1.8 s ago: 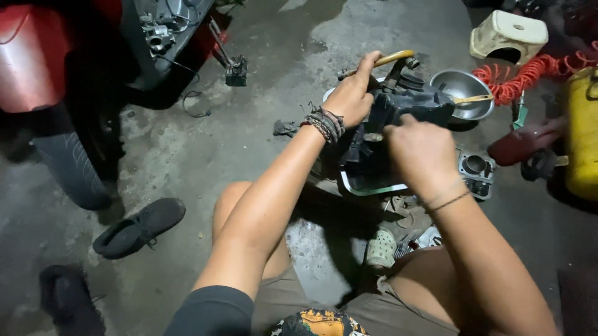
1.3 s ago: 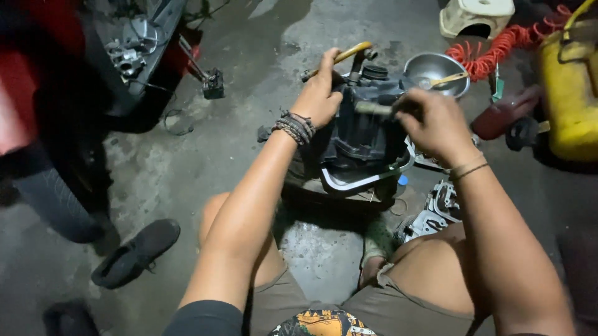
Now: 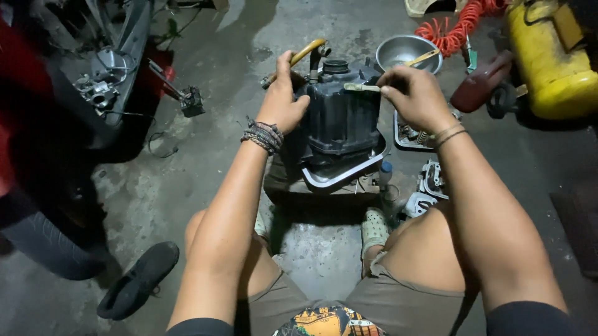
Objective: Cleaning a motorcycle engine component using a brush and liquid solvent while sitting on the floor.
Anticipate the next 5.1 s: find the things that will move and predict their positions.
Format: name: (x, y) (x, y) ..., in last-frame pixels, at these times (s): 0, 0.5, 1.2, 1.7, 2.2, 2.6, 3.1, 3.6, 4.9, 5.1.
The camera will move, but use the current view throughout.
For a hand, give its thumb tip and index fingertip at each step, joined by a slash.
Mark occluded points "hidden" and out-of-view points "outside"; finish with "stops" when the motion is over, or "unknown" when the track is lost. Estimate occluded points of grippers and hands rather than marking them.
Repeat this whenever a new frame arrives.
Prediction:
small pale-handled cleaning brush: (364, 88) (363, 132) (368, 102) (365, 134) (362, 126) (360, 123) (356, 126) (362, 107) (352, 95) (351, 132)
left hand: (301, 98)/(289, 49) (300, 96)/(289, 47) (298, 97)/(288, 48) (305, 98)/(287, 49) (315, 99)/(288, 48) (325, 104)/(294, 53) (327, 105)/(296, 55) (324, 103)/(294, 54) (318, 104)/(291, 52) (312, 99)/(291, 51)
right hand: (386, 96)/(380, 92) (384, 121)/(379, 118) (389, 108)/(386, 105) (386, 123)/(382, 120) (382, 124)/(378, 120) (375, 116)/(375, 115) (372, 125)/(371, 123) (380, 112)/(378, 108) (372, 101)/(369, 98) (369, 122)/(368, 120)

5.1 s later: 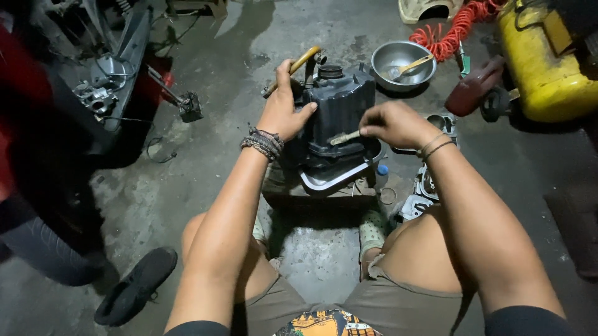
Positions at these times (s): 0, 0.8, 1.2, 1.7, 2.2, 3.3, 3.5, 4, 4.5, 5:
small pale-handled cleaning brush: (348, 137) (356, 94) (361, 95) (360, 135) (371, 90) (370, 131) (372, 112) (372, 109) (366, 136) (366, 92)
left hand: (308, 105)/(288, 58) (315, 108)/(288, 60) stops
right hand: (365, 128)/(364, 125) (375, 103)/(374, 102) (378, 105)/(375, 105) (377, 126)/(378, 127) (385, 101)/(385, 100) (389, 117)/(393, 112) (392, 109)/(395, 104) (393, 109)/(397, 105) (387, 124)/(388, 121) (383, 101)/(384, 99)

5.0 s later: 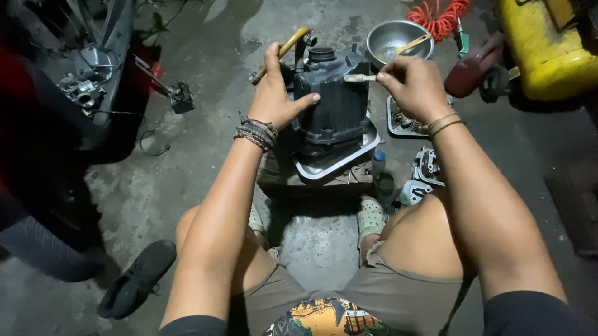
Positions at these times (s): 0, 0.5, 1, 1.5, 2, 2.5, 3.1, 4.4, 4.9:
small pale-handled cleaning brush: (363, 77) (345, 121) (339, 99) (345, 124) (380, 110) (376, 115) (385, 117) (363, 94) (362, 111)
right hand: (381, 86)/(382, 84) (364, 108)/(365, 107) (358, 100)/(359, 97) (365, 119)/(368, 116) (397, 105)/(403, 106) (390, 111)/(391, 111) (397, 105)/(404, 105) (373, 92)/(382, 104) (371, 105)/(387, 119)

